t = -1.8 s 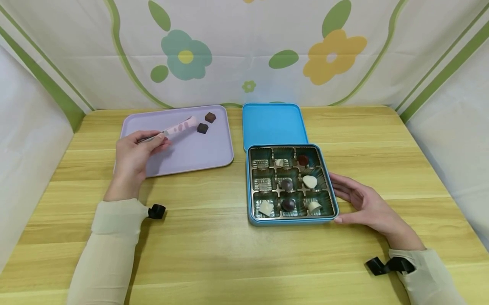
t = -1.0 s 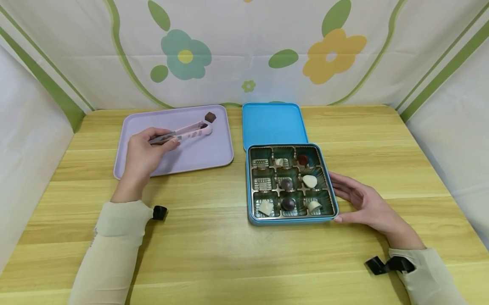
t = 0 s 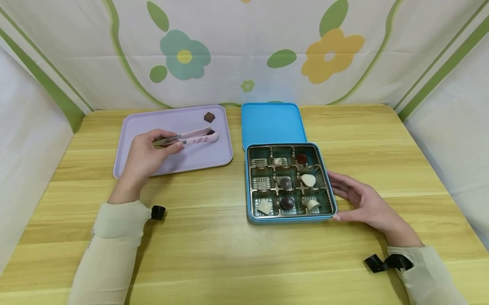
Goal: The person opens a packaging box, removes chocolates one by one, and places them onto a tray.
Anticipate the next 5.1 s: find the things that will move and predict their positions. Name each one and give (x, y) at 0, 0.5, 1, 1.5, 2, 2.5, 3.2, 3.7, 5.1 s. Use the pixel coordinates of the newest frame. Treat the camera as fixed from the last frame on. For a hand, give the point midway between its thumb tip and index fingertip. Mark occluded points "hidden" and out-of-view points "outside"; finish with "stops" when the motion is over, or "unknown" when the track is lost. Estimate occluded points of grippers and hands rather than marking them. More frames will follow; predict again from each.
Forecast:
pink-tipped metal tongs: (184, 138) (183, 138) (182, 130) (209, 143) (229, 184) (241, 192) (252, 194) (242, 188) (189, 157)
white square chocolate: (265, 206) (265, 206) (265, 206) (265, 206) (265, 206) (265, 206) (266, 208) (268, 203) (228, 159)
left hand: (179, 140) (176, 140) (176, 133) (202, 146) (223, 186) (235, 195) (245, 192) (235, 189) (179, 158)

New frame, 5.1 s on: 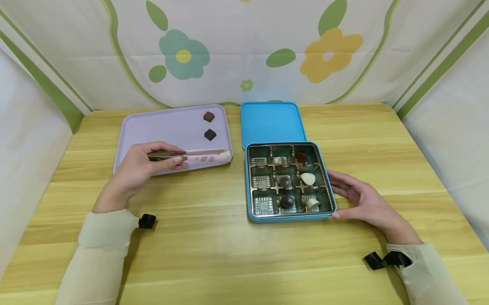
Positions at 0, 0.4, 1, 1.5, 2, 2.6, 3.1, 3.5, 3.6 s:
pink-tipped metal tongs: (189, 157) (179, 154) (175, 150) (182, 151) (184, 151) (180, 151) (184, 146) (232, 144) (242, 145)
white square chocolate: (228, 158) (217, 155) (217, 151) (218, 151) (217, 149) (214, 150) (214, 152) hidden hidden
left hand: (179, 157) (169, 155) (167, 151) (175, 153) (178, 154) (173, 154) (177, 149) (226, 147) (237, 147)

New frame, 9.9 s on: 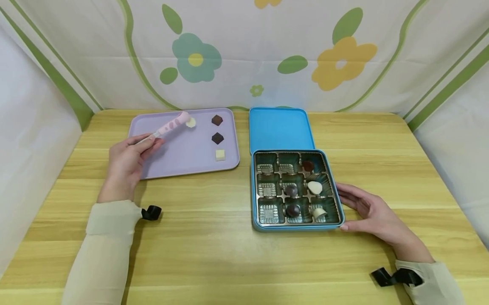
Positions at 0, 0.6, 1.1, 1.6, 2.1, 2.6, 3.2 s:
white rounded chocolate: (190, 122) (185, 122) (186, 123) (184, 121) (181, 122) stops

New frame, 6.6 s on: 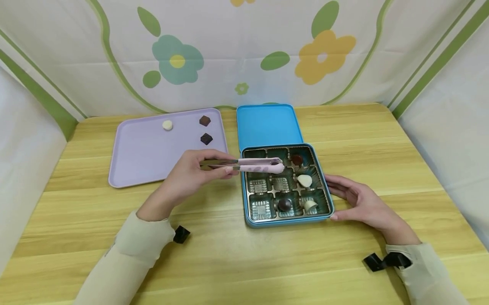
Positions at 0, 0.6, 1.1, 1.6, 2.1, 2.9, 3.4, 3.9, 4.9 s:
pink-tipped metal tongs: (240, 164) (212, 158) (196, 161) (193, 162) (179, 158) (141, 157) stops
dark rounded chocolate: (277, 168) (251, 157) (235, 160) (232, 160) (219, 153) (174, 144) (172, 144) (167, 140) (167, 143)
left hand: (233, 166) (203, 162) (186, 165) (183, 165) (171, 162) (132, 161) (131, 159) stops

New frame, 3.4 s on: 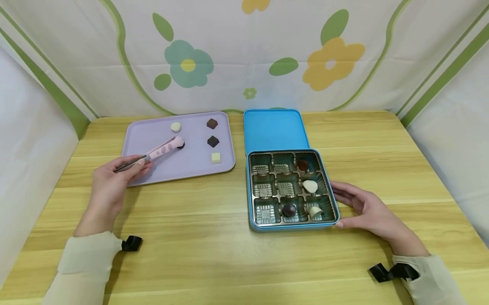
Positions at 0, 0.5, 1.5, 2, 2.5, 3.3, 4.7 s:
pink-tipped metal tongs: (149, 156) (143, 153) (146, 155) (145, 157) (148, 150) (215, 166) (278, 205)
left hand: (140, 159) (135, 157) (137, 158) (138, 160) (141, 154) (208, 171) (277, 207)

